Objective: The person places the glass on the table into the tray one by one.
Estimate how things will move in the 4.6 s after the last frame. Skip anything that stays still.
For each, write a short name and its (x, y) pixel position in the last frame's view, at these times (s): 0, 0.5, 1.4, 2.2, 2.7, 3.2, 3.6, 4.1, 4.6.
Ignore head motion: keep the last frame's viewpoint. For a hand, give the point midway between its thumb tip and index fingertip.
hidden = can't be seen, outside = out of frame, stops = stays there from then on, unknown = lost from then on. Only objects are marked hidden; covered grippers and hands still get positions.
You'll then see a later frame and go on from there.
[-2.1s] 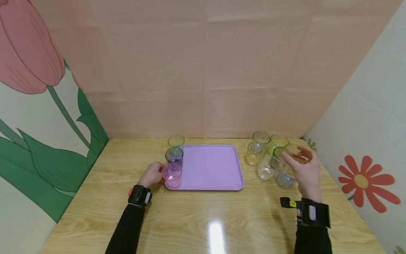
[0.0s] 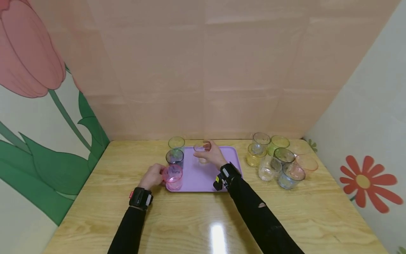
amber glass: (202, 152) (195, 149) stops
right hand: (209, 147) (204, 145) (205, 144) (211, 147) (222, 145) (258, 146) (279, 148) (297, 157) (300, 168)

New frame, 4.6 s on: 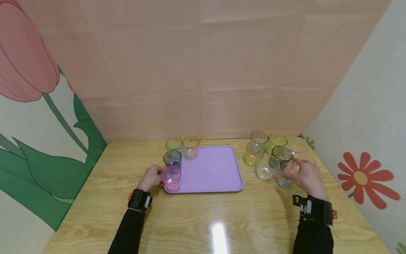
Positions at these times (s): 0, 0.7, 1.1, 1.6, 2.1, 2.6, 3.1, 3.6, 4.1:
blue glass: (287, 175) (286, 177) (286, 179) (287, 176) (289, 166) (292, 163) (286, 157) (266, 155) (247, 156)
right hand: (298, 166) (295, 172) (295, 173) (298, 170) (301, 159) (302, 155) (295, 149) (273, 148) (253, 149)

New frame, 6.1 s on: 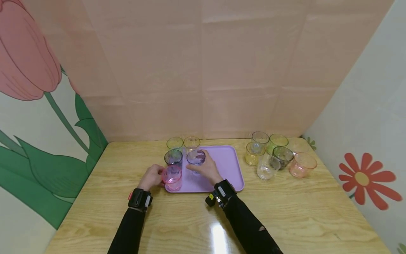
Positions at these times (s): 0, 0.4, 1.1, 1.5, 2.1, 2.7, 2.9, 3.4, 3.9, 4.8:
right hand: (203, 158) (201, 158) (201, 159) (201, 159) (207, 161) (224, 155) (225, 155) (242, 149) (266, 148) (275, 156)

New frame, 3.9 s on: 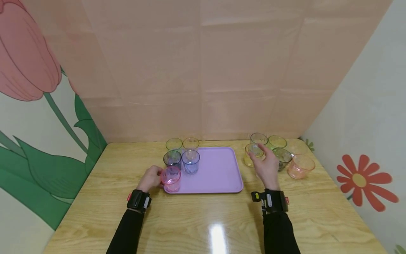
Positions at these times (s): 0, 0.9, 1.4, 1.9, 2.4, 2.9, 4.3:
clear glass: (265, 169) (263, 169) (261, 170) (260, 171) (258, 166) (252, 159) (210, 169)
right hand: (265, 149) (273, 157) (272, 161) (273, 166) (272, 158) (261, 153) (216, 165)

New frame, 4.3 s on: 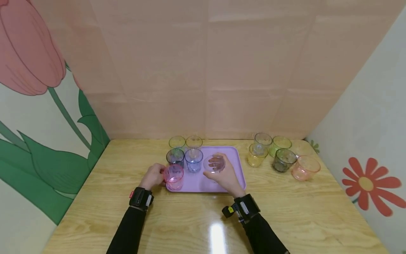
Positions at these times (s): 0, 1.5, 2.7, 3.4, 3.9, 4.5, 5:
clear glass: (213, 168) (195, 176) stops
right hand: (219, 164) (202, 176) (211, 176) (235, 160) (266, 148) (302, 149) (316, 156)

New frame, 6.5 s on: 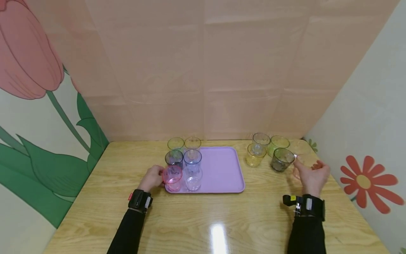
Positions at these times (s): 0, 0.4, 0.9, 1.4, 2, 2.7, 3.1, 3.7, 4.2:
peach pink glass: (307, 168) (307, 167) (302, 160) (290, 156) (264, 152) (225, 152) (220, 149) (211, 149) (209, 148)
right hand: (316, 160) (316, 157) (307, 151) (295, 147) (269, 145) (232, 146) (226, 145) (218, 146) (218, 146)

